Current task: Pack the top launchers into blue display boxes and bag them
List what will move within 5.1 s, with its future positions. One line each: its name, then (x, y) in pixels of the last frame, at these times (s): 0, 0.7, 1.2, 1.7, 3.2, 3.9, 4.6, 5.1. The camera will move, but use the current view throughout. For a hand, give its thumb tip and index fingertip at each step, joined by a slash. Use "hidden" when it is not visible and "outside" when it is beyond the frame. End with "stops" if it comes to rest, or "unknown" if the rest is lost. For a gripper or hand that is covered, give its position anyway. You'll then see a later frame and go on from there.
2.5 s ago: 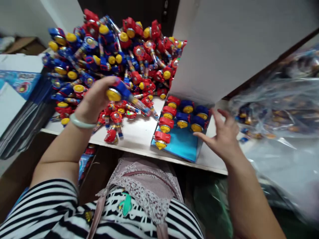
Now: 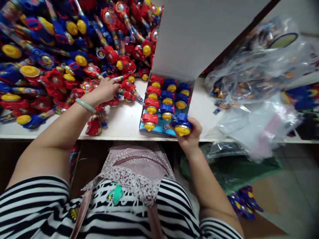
blue display box: (166, 110) (166, 110) (166, 110) (166, 110) (166, 110) (170, 105) (177, 103) (173, 106)
blue top launcher: (181, 125) (167, 126) stops
red top launcher: hidden (141, 85) (172, 103) (195, 116) (189, 116) (189, 116) hidden hidden
red top launcher: hidden hidden hidden (131, 87) (182, 131) (183, 129) stops
left hand: (125, 93)/(121, 89) (129, 101)/(132, 102) (138, 94)/(138, 93) (138, 100)/(135, 98) (163, 126)/(164, 120) unknown
right hand: (175, 129)/(189, 116) (169, 132)/(177, 112) unknown

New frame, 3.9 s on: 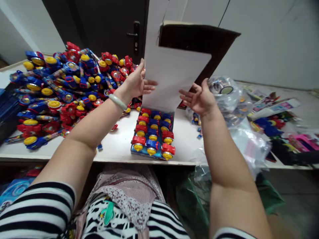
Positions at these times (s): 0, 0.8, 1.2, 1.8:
right hand: (203, 76)/(184, 83) (175, 131)/(176, 118) (175, 138)/(174, 124) (174, 141)/(172, 130)

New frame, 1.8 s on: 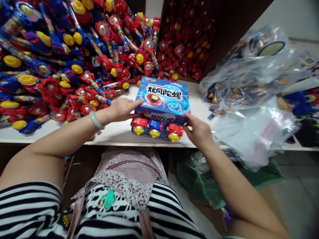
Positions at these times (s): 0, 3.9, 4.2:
blue display box: (161, 105) (156, 122) (156, 122)
clear plastic bag: hidden outside (230, 140)
left hand: (138, 116)/(142, 102) (270, 96)/(283, 63) (252, 101)/(222, 102)
right hand: (183, 125)/(181, 112) (195, 93)/(195, 98) (286, 74)/(278, 76)

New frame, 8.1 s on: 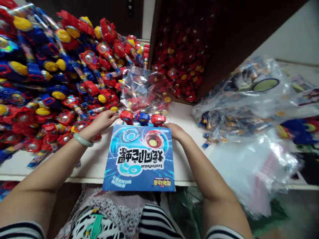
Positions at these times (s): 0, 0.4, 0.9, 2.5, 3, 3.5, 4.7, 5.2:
clear plastic bag: (144, 93) (144, 93) (143, 98) (131, 112) (140, 116) (142, 142) (138, 156) (139, 157)
left hand: (120, 116)/(118, 118) (120, 111)/(119, 112) (111, 128)/(111, 128) (115, 147)/(116, 148) (111, 146)/(111, 146) (101, 181)/(105, 183) (102, 179)/(106, 178) (105, 179)/(104, 181)

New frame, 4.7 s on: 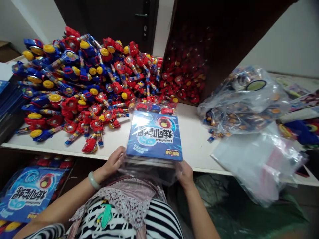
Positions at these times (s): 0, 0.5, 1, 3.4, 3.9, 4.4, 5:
clear plastic bag: (154, 141) (154, 142) (152, 139) (151, 145) (140, 149) (136, 149) (146, 152)
left hand: (125, 154)/(127, 156) (126, 157)/(124, 160) (115, 150)/(112, 153) (89, 167)/(94, 163) (90, 165)/(86, 164) (92, 166)/(90, 162) (73, 172)/(87, 176)
right hand: (176, 163)/(171, 161) (174, 166)/(174, 164) (179, 171)/(176, 169) (91, 161)/(95, 162) unknown

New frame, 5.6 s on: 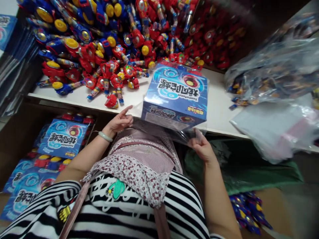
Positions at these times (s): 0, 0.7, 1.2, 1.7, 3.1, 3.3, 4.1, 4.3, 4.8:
blue display box: (176, 95) (175, 91) (179, 89) (183, 87) (135, 76) (18, 85) outside (2, 136) (31, 131)
clear plastic bag: (173, 106) (174, 93) (177, 90) (181, 87) (134, 75) (4, 61) outside (5, 134) (33, 130)
left hand: (130, 121)/(134, 106) (147, 103)/(144, 102) unknown
right hand: (190, 143)/(190, 128) (189, 117)/(185, 113) unknown

